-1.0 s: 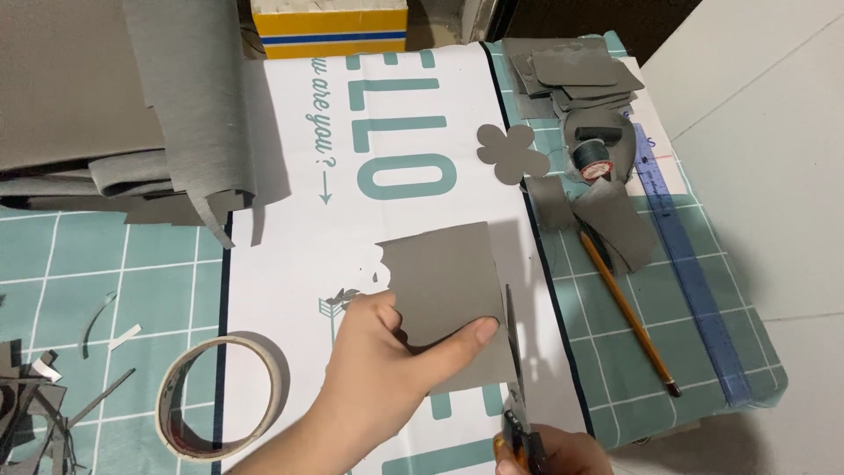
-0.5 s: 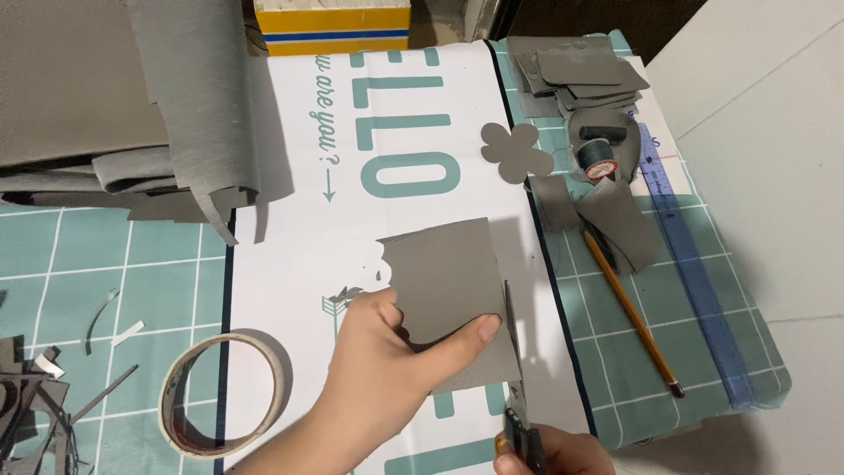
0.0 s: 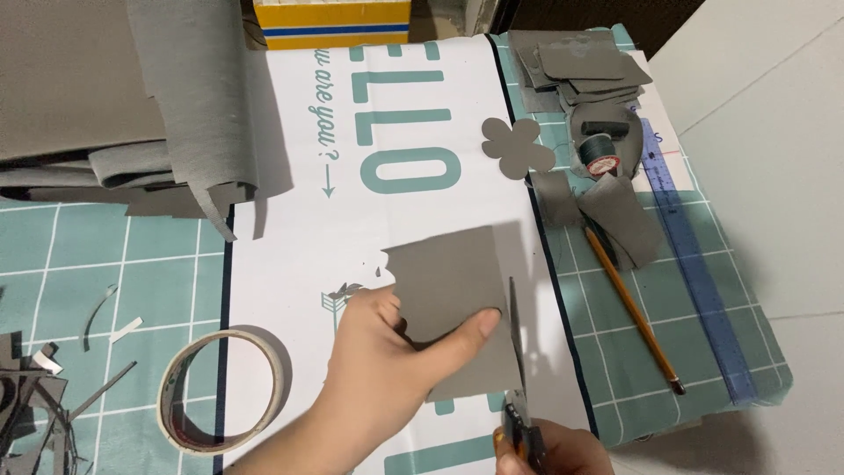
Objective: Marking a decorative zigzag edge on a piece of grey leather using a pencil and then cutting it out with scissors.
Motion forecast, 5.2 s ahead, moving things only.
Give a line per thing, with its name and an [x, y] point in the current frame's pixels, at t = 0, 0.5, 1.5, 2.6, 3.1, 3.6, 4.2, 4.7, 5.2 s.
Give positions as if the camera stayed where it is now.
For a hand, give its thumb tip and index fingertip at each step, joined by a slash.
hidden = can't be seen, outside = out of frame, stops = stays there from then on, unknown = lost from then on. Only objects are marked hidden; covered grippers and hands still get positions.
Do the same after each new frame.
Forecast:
grey leather piece with scalloped edge: [452, 309] [460, 315] [452, 326] [463, 338] [469, 361] [467, 361] [471, 376] stops
left hand: [489, 317]/[478, 326] [495, 324]/[470, 346] [485, 315]/[476, 334] [490, 318]/[481, 340] [491, 320]/[486, 332] [492, 315]/[478, 334] [488, 311]/[448, 353] [497, 313]/[465, 356] [494, 315]/[445, 360]
right hand: [498, 444]/[501, 459] [496, 438]/[497, 450] [496, 453]/[494, 450] [499, 451]/[491, 435] [501, 438]/[497, 443] [519, 445]/[516, 443] [482, 439]/[479, 430] [500, 411]/[493, 417] [493, 439]/[498, 437]

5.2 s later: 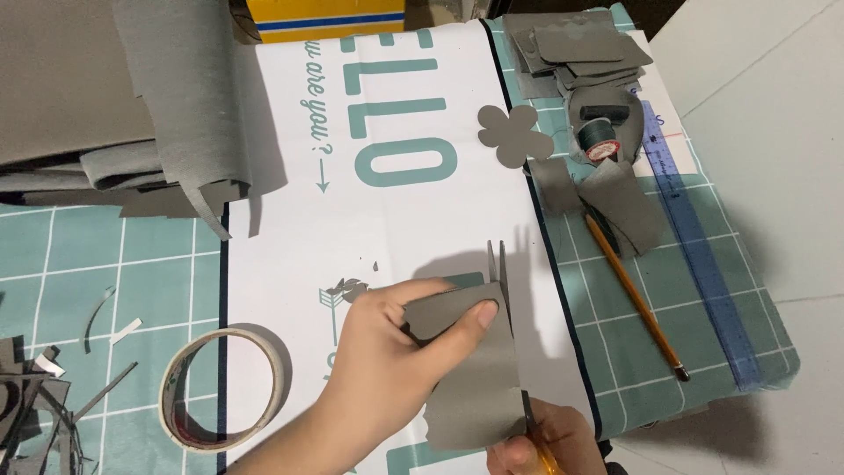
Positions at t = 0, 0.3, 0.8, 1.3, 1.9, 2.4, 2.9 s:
grey leather piece with scalloped edge: [467, 367] [470, 357] [489, 344] [531, 313] [423, 216] [418, 230] [418, 230]
orange-handled scissors: [521, 376] [522, 374] [537, 339] [676, 300] [741, 311] [671, 331] [637, 342]
thin grey leather offcut strip: hidden hidden [544, 292] [544, 292] [544, 292] [572, 297] hidden
left hand: [488, 309]/[438, 356] [485, 298]/[447, 345] [494, 314]/[487, 303] [462, 280]/[494, 252] [407, 232]/[392, 203] [559, 311]/[563, 278] [466, 391]/[453, 314]
right hand: [495, 430]/[501, 429] [509, 424]/[503, 438] [564, 363]/[489, 378] [581, 343]/[610, 363] [651, 333]/[648, 314] [628, 368]/[611, 342] [597, 383]/[591, 339]

